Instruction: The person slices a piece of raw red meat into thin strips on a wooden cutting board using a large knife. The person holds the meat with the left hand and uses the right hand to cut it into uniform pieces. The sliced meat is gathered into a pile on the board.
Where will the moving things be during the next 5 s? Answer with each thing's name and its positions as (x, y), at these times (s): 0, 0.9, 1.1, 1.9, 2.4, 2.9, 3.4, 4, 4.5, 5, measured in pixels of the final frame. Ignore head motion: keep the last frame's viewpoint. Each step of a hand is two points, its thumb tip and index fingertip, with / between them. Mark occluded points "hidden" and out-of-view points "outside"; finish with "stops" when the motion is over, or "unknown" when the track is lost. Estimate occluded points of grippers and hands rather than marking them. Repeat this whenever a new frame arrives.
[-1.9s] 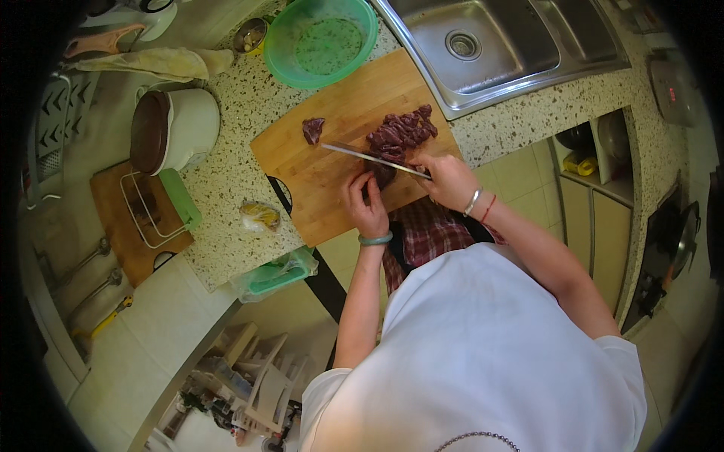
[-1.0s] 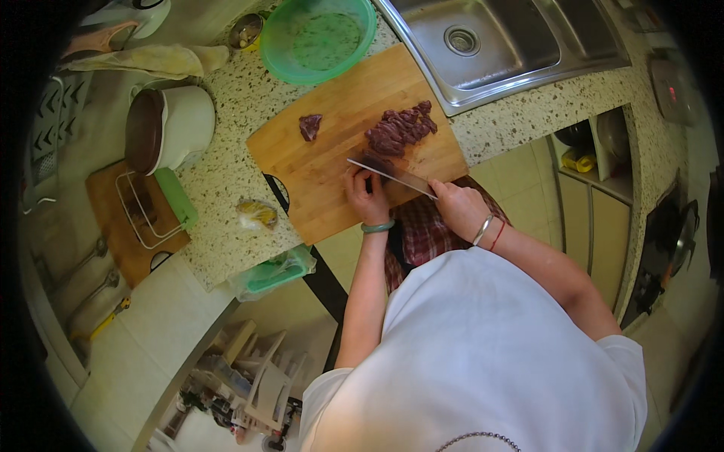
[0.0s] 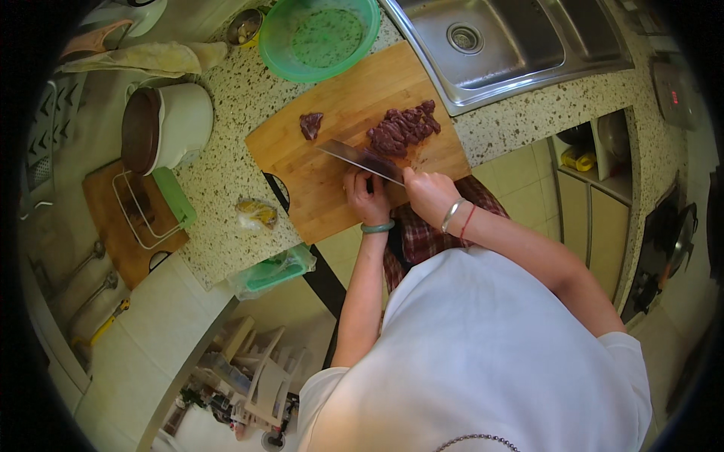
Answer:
large steel kitchen knife: (369, 163) (395, 172) (375, 162) (402, 172) (400, 180) (391, 174) (356, 154) (400, 175) (364, 161) (401, 159)
right hand: (413, 187)/(415, 183) (437, 193)/(439, 191) (420, 185)/(421, 182) (445, 195)/(442, 186) (445, 201)/(438, 185) (436, 198)/(434, 190) (402, 174)/(404, 172) (441, 195)/(443, 191) (415, 179)/(416, 177) (439, 177)/(444, 179)

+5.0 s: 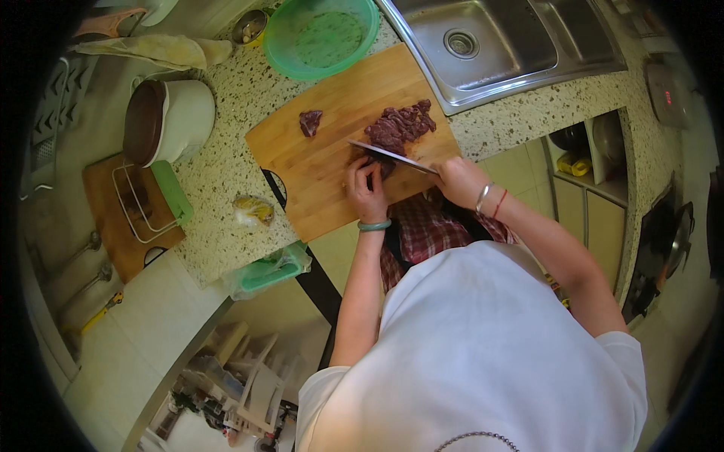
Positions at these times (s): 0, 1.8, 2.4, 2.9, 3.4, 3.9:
large steel kitchen knife: (398, 158) (375, 164) (382, 135) (398, 173) (377, 162) (405, 154)
right hand: (435, 176)/(440, 178) (421, 187)/(422, 185) (410, 163)/(411, 160) (440, 193)/(442, 190) (423, 179)/(422, 176) (441, 181)/(440, 176)

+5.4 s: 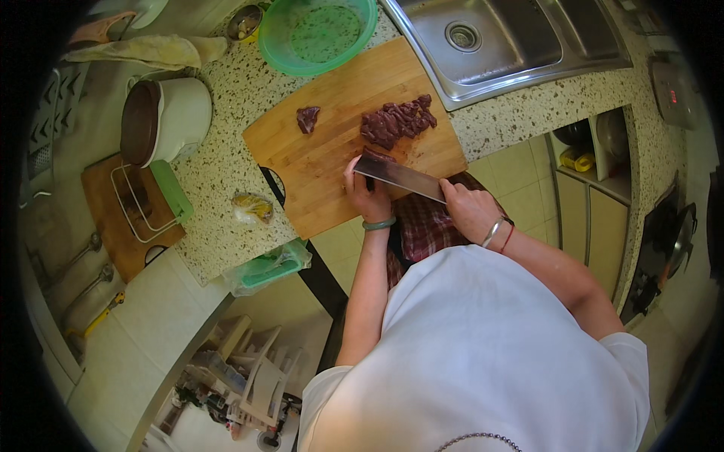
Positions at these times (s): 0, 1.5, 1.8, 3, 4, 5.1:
large steel kitchen knife: (406, 179) (359, 156) (393, 137) (396, 172) (408, 129) (405, 135)
right hand: (453, 201)/(449, 188) (406, 174)/(407, 170) (430, 164)/(433, 162) (442, 195)/(442, 189) (440, 159)/(445, 159) (440, 162)/(446, 162)

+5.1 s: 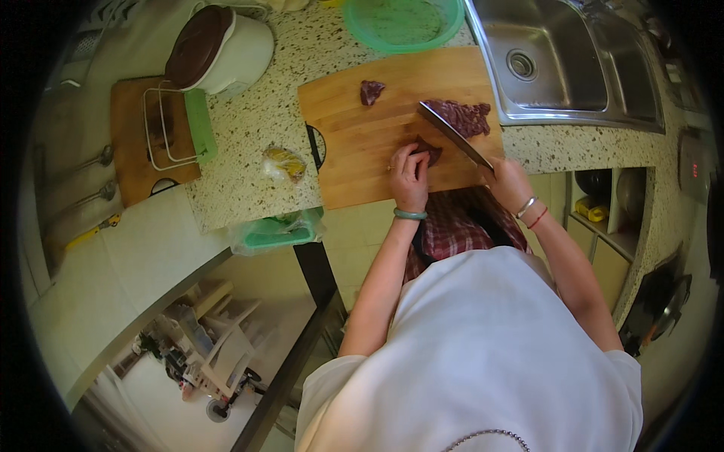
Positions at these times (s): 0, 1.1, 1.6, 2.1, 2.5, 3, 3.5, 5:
large steel kitchen knife: (456, 136) (449, 142) (458, 140) (446, 172) (444, 172) (442, 170) (435, 165) (444, 160)
left hand: (426, 158)/(424, 155) (283, 173)/(288, 171) (394, 154)/(389, 153) (421, 162)/(418, 155) (417, 162)/(415, 147) (418, 163)/(415, 152) (418, 163)/(415, 149) (425, 159)/(420, 155)
right hand: (482, 169)/(487, 171) (474, 173)/(476, 169) (481, 177)/(484, 174) (481, 200)/(478, 186) (484, 200)/(481, 186) (482, 200)/(482, 194) (476, 193)/(477, 189) (480, 188)/(481, 182)

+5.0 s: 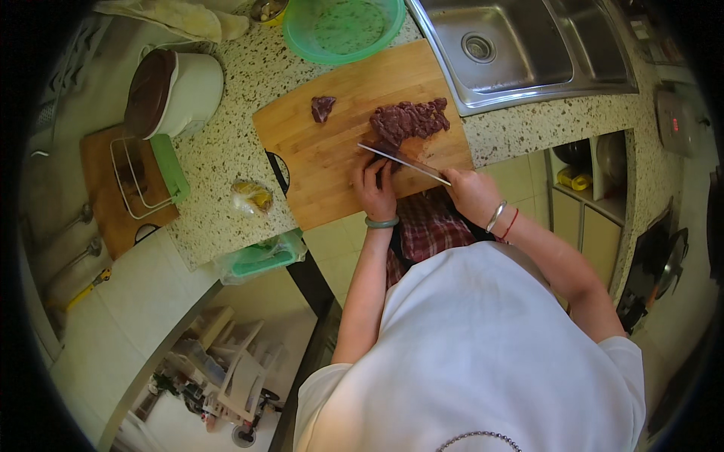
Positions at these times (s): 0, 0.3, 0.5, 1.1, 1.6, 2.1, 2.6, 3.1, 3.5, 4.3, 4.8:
large steel kitchen knife: (407, 163) (407, 170) (385, 162) (410, 124) (409, 174) (409, 173) (412, 172) (410, 175) (403, 173) (407, 168) (406, 177)
right hand: (448, 185)/(449, 178) (451, 190)/(451, 186) (428, 179)/(430, 177) (446, 158)/(448, 154) (452, 193)/(450, 184) (453, 194)/(450, 183) (456, 195)/(452, 183) (455, 197)/(452, 188) (450, 194)/(450, 188) (452, 191)/(447, 179) (455, 195)/(449, 182)

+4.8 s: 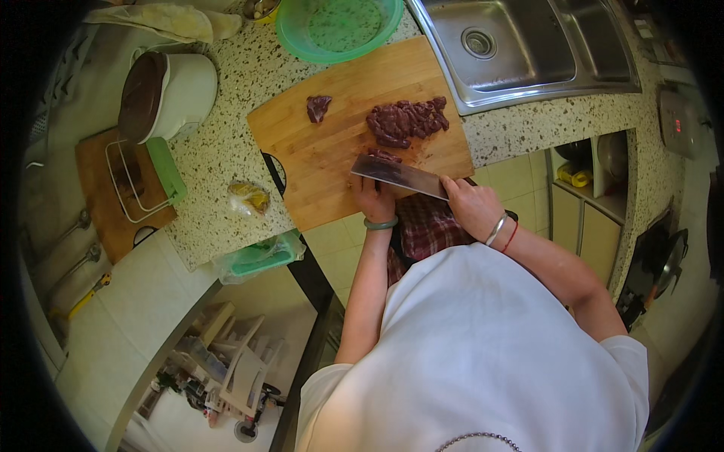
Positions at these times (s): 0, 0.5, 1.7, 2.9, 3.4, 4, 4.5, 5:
large steel kitchen knife: (405, 177) (401, 174) (362, 155) (405, 162) (411, 143) (408, 175) (403, 174) (375, 163)
right hand: (454, 196)/(448, 182) (449, 192)/(450, 187) (410, 164)/(412, 161) (450, 174)/(450, 172) (446, 170)/(454, 170) (455, 192)/(455, 186) (450, 195)/(449, 188) (426, 183)/(427, 180)

